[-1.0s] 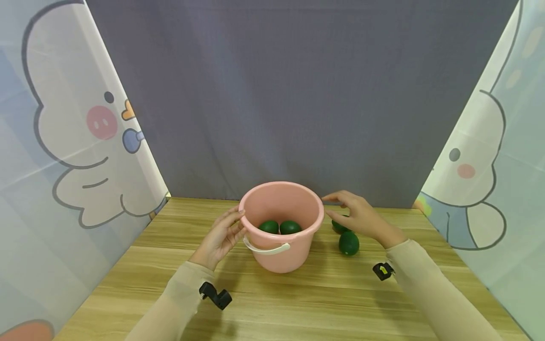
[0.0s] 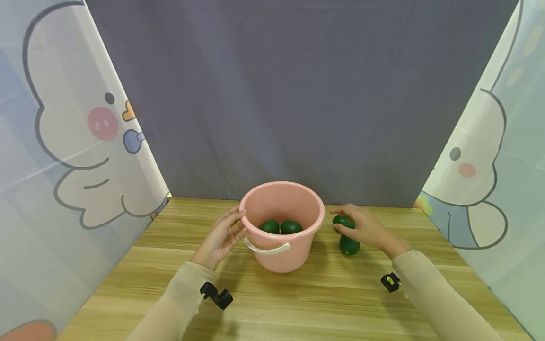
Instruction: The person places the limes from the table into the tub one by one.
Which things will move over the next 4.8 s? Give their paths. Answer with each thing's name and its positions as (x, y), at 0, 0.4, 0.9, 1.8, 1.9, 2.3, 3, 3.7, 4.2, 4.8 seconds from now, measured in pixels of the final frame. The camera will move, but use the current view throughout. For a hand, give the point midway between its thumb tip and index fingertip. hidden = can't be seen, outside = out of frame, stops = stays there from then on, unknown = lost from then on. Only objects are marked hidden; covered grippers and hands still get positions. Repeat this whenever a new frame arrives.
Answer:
right hand: (335, 224) (336, 229) (338, 234) (343, 241) (344, 241) (345, 243) (346, 245) (346, 246) (346, 245) (350, 243)

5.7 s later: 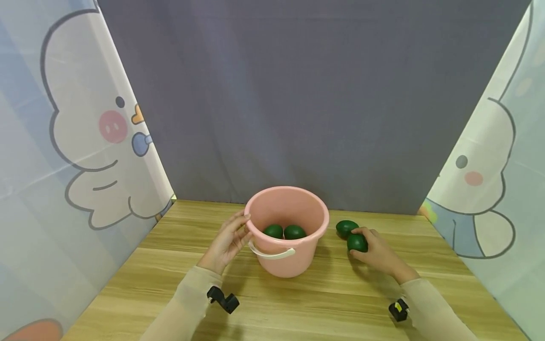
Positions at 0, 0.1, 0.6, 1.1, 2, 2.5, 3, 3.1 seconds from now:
dark green lime: (358, 244) (358, 243) (358, 238) (356, 229) (354, 220) (352, 216) (348, 212) (348, 212)
right hand: (355, 246) (355, 245) (355, 239) (354, 231) (352, 222) (351, 218) (348, 215) (346, 214)

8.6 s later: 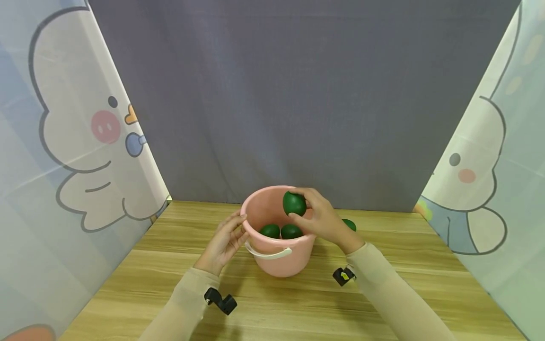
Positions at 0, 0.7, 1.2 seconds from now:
dark green lime: (295, 205) (282, 229) (282, 229)
right hand: (290, 205) (293, 206) (302, 205)

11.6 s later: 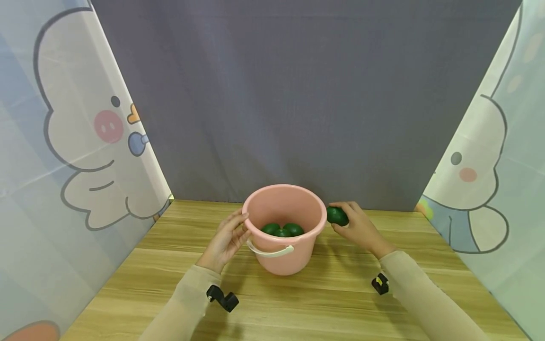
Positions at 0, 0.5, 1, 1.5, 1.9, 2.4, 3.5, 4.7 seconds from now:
dark green lime: (337, 216) (338, 209) (338, 206) (337, 204) (337, 200) (336, 198) (319, 198) (307, 201)
right hand: (334, 218) (335, 211) (335, 208) (335, 205) (334, 203) (332, 200) (315, 201) (302, 203)

